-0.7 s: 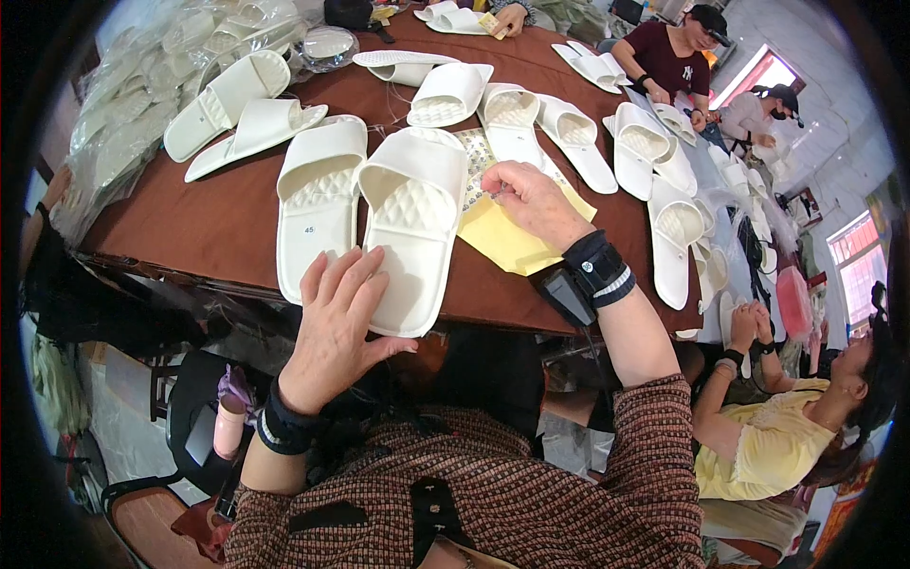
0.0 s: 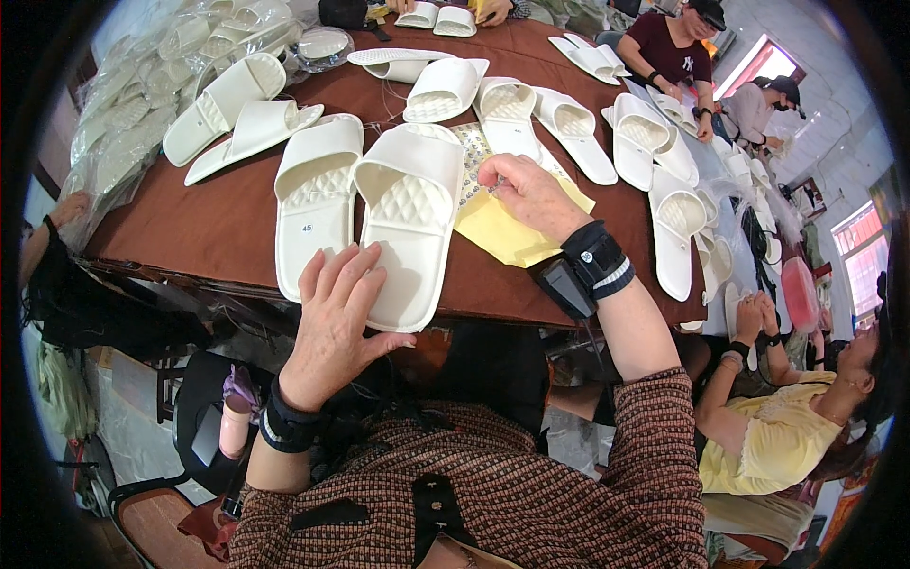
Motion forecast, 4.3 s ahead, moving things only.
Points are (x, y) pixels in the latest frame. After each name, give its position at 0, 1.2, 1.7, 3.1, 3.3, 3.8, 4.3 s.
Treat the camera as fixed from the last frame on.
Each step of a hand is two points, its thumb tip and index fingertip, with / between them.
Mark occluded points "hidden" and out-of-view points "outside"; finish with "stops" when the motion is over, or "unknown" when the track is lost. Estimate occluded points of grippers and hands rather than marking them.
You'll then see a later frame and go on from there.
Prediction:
small round size sticker: hidden hidden (511, 176) (413, 263) (412, 264) (413, 265) hidden
left hand: (408, 341)/(379, 272) (406, 340)/(380, 272) (407, 343)/(381, 272) (416, 343)/(409, 265) (414, 342)/(409, 266) (415, 342)/(407, 268) (412, 343)/(391, 272)
right hand: (503, 189)/(487, 180) (502, 192)/(488, 181) (517, 184)/(508, 166) (439, 250)/(418, 231) (445, 245)/(422, 227) (448, 253)/(423, 243) (449, 263)/(422, 252)

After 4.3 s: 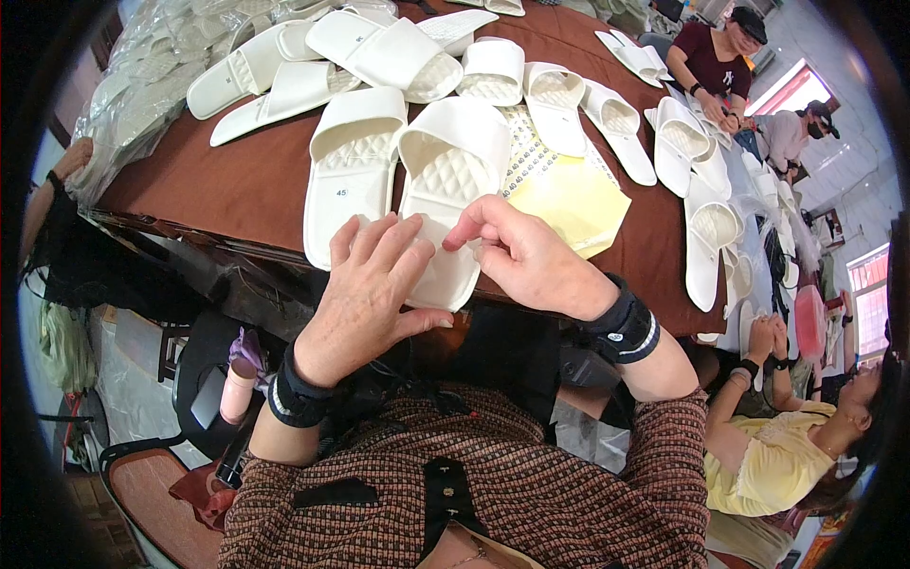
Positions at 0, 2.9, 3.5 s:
right hand: (488, 245)/(462, 231) (492, 250)/(483, 235) (463, 317)/(448, 280)

